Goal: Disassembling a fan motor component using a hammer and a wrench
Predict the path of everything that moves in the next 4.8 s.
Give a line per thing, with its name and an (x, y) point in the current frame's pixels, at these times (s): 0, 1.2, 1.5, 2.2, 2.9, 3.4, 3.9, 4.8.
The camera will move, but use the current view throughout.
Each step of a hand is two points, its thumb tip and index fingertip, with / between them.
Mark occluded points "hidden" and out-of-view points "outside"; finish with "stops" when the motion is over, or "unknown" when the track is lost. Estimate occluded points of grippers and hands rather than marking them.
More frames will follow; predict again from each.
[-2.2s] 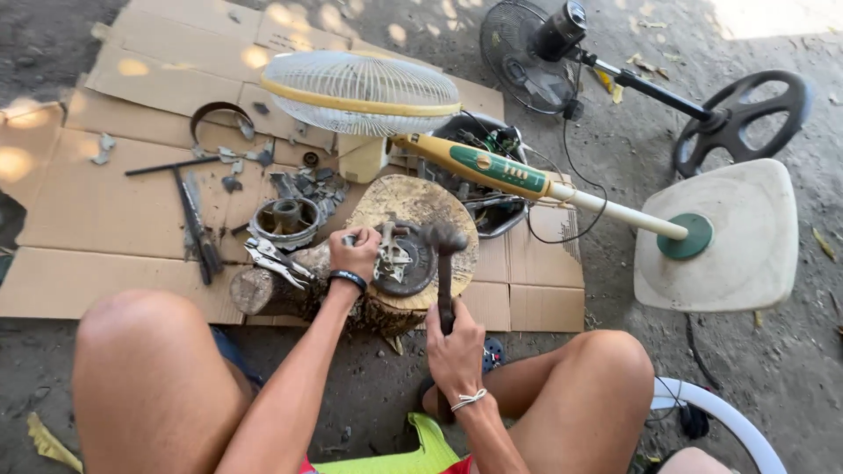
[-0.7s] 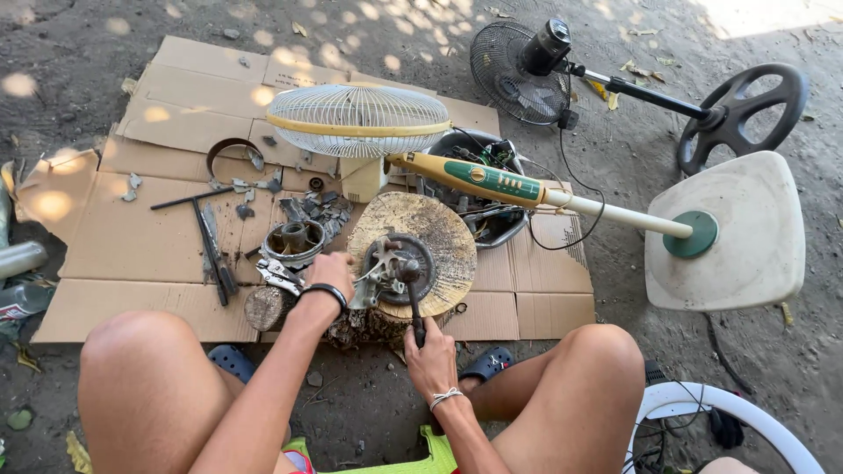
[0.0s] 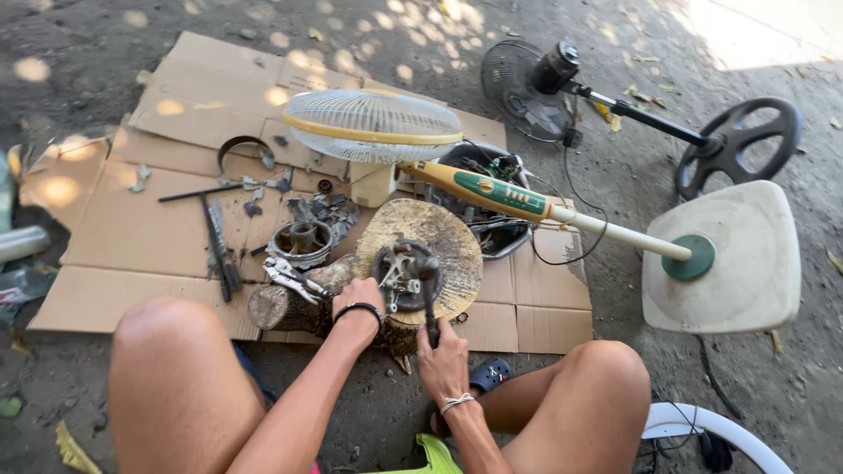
ball-peen hammer: (431, 313) (442, 315) (468, 301) (442, 324) (436, 306) (435, 319) (429, 310) (445, 294)
cast metal bracket: (396, 275) (399, 268) (398, 269) (387, 286) (393, 276) (390, 272) (390, 271) (393, 257)
left hand: (369, 293)/(367, 300) (370, 290)/(376, 295) (370, 294)/(370, 301) (363, 312)/(359, 308) (374, 313)/(363, 313) (369, 311)/(363, 311) (368, 304)/(365, 310) (364, 292)/(370, 288)
right hand: (421, 327)/(425, 328) (427, 324)/(434, 336) (453, 310)/(454, 318) (431, 336)/(429, 338) (426, 313)/(424, 325) (428, 323)/(426, 333) (420, 318)/(423, 327) (435, 304)/(425, 316)

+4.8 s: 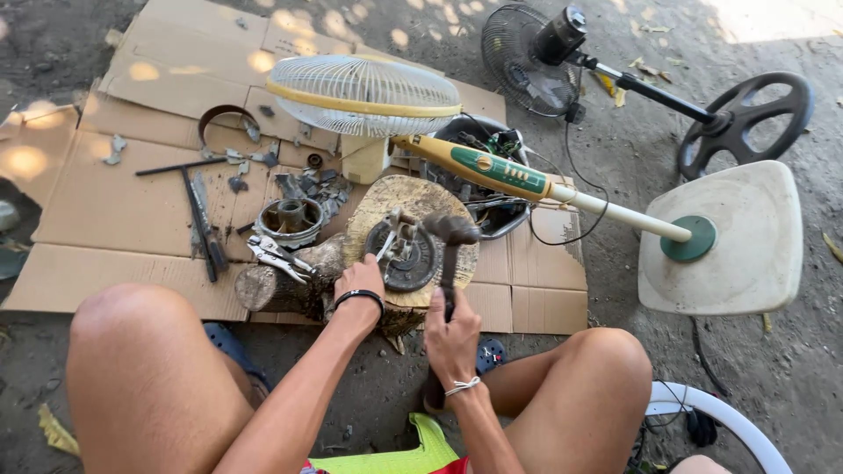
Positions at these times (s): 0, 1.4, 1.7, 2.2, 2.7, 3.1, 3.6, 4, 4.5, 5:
ball-peen hammer: (448, 279) (466, 281) (434, 306) (430, 304) (427, 300) (411, 298) (416, 310) (416, 310) (422, 311) (427, 330)
cast metal bracket: (394, 240) (398, 242) (401, 235) (395, 240) (371, 196) (336, 215) (314, 187) (343, 217) (385, 259) (382, 254)
left hand: (364, 275)/(370, 272) (374, 275)/(376, 274) (372, 271)/(375, 270) (368, 276)/(369, 269) (358, 245)/(352, 249) (311, 263)/(305, 266) (306, 236)/(295, 232) (332, 260)/(319, 256) (357, 293)/(353, 286) (357, 261)/(357, 248)
right hand: (439, 289)/(427, 301) (443, 286)/(433, 310) (424, 314)/(428, 334) (424, 309)/(419, 331) (414, 296)/(427, 316) (413, 280)/(418, 271) (399, 266)/(399, 264) (404, 277)/(423, 266) (400, 319)/(409, 329) (406, 347)/(410, 341)

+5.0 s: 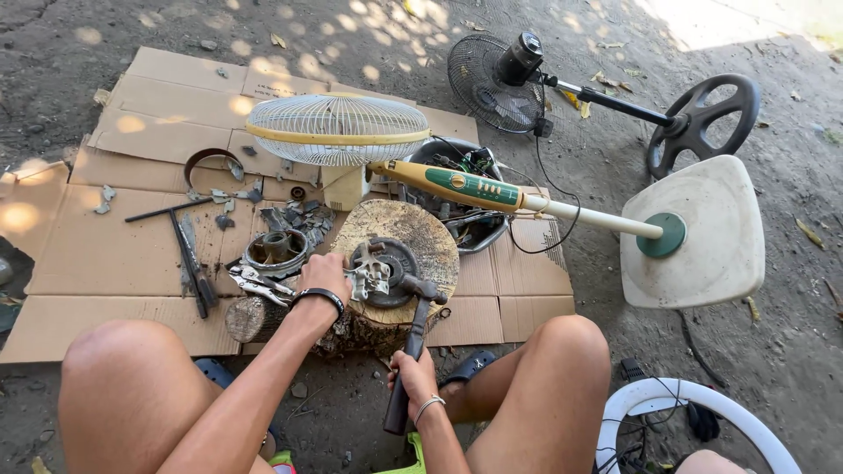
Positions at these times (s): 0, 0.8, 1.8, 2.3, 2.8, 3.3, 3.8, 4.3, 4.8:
ball-peen hammer: (415, 342) (411, 340) (410, 338) (405, 287) (398, 327) (424, 287) (399, 324) (404, 312) (397, 323)
left hand: (342, 281)/(342, 269) (352, 284)/(354, 273) (350, 319)/(334, 296) (337, 293)/(332, 304) (342, 293)/(339, 303) (346, 291)/(340, 304) (346, 305)/(343, 305) (341, 300)/(346, 302) (348, 296)/(348, 305)
right hand: (397, 361)/(401, 355) (393, 359)/(410, 351) (397, 346)/(407, 349) (397, 314)/(402, 318) (397, 338)/(403, 348) (413, 305)/(415, 308) (398, 337)/(403, 348) (400, 330)/(402, 336) (396, 337)/(399, 350)

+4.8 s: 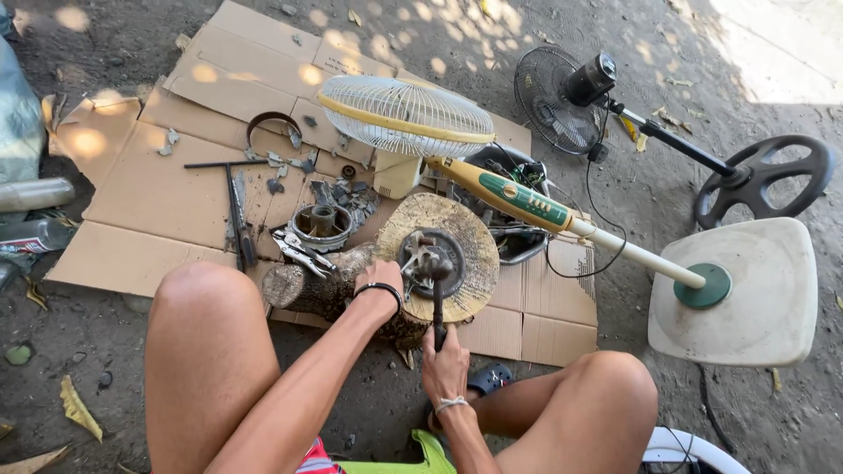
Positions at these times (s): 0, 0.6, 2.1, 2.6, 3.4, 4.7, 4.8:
ball-peen hammer: (439, 316) (529, 285) (472, 323) (460, 323) (449, 321) (450, 312) (451, 306)
cast metal bracket: (415, 262) (423, 265) (418, 255) (421, 240) (427, 240) (417, 248) (413, 252)
left hand: (390, 280)/(388, 289) (390, 282)/(392, 288) (389, 283)/(387, 287) (387, 254)/(387, 263) (416, 242)/(420, 227) (421, 243)/(417, 240) (416, 244)/(411, 243)
right hand: (431, 329)/(432, 343) (498, 293)/(491, 292) (463, 325)/(456, 342) (452, 324)/(447, 340) (442, 324)/(440, 339) (441, 316)/(430, 330) (440, 311)/(436, 329)

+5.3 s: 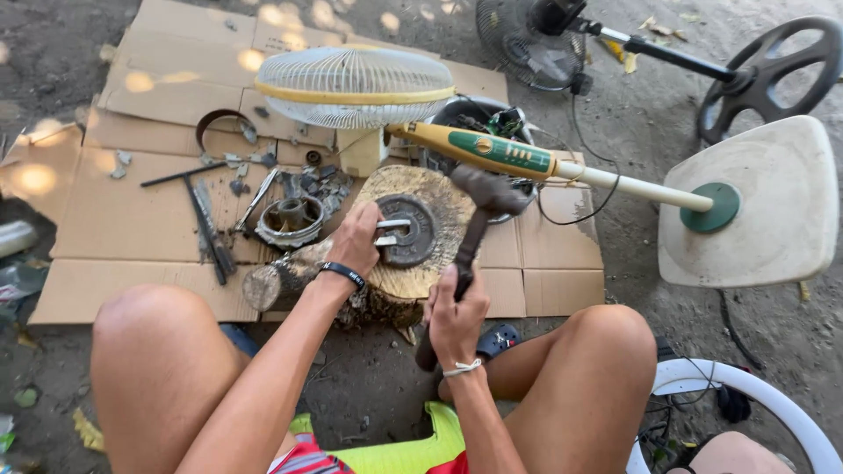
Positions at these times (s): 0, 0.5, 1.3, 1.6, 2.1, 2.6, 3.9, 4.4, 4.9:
ball-peen hammer: (468, 253) (422, 299) (457, 262) (417, 297) (414, 294) (434, 280) (477, 262) (426, 303) (428, 309)
cast metal bracket: (387, 233) (381, 235) (387, 238) (389, 241) (401, 233) (381, 233) (381, 240) (393, 234) (353, 228)
left hand: (382, 224)/(377, 223) (376, 230)/(370, 231) (376, 236)/(375, 234) (376, 239)/(374, 236) (394, 240)/(411, 230) (399, 223)/(392, 240) (410, 232)/(383, 244) (403, 219)/(374, 236) (370, 189)/(375, 220)
right hand: (451, 264)/(437, 284) (412, 305)/(414, 321) (434, 279)/(425, 284) (406, 306)/(411, 321) (400, 303)/(404, 319) (423, 288)/(417, 300) (444, 271)/(442, 287) (415, 323)/(420, 325) (415, 323)/(419, 326)

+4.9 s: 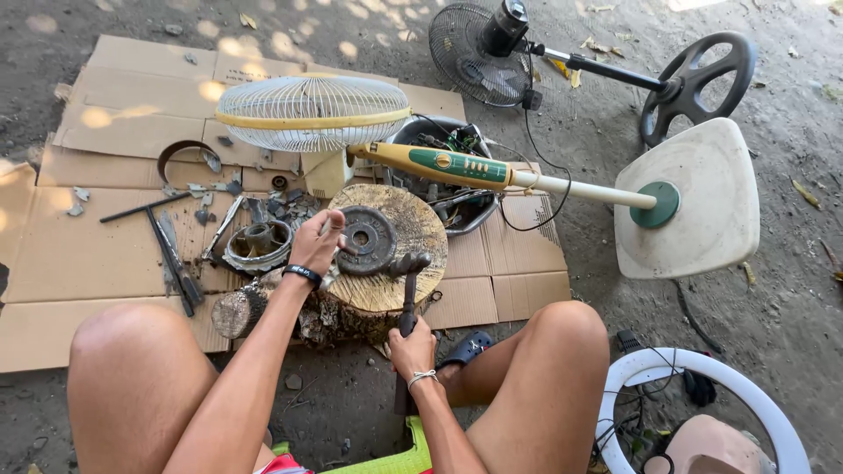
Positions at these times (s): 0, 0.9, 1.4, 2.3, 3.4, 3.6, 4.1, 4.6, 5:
ball-peen hammer: (407, 320) (399, 280) (385, 306) (382, 289) (390, 303) (388, 308) (403, 308) stops
cast metal bracket: (327, 244) (332, 252) (339, 243) (326, 253) (339, 260) (341, 263) (353, 262) stops
left hand: (342, 204)/(348, 235) (335, 210)/(332, 240) (348, 242)/(340, 248) (337, 237)/(324, 250) (333, 214)/(339, 248) (331, 214)/(340, 245) (345, 218)/(350, 244) (351, 212)/(360, 225) (356, 213)/(355, 245)
right hand: (395, 334)/(399, 337) (388, 299)/(387, 299) (376, 329)/(383, 321) (374, 304)/(385, 304) (383, 321)/(386, 329) (380, 328)/(385, 329) (394, 325)/(398, 332) (393, 324)/(396, 328) (393, 322)/(398, 322)

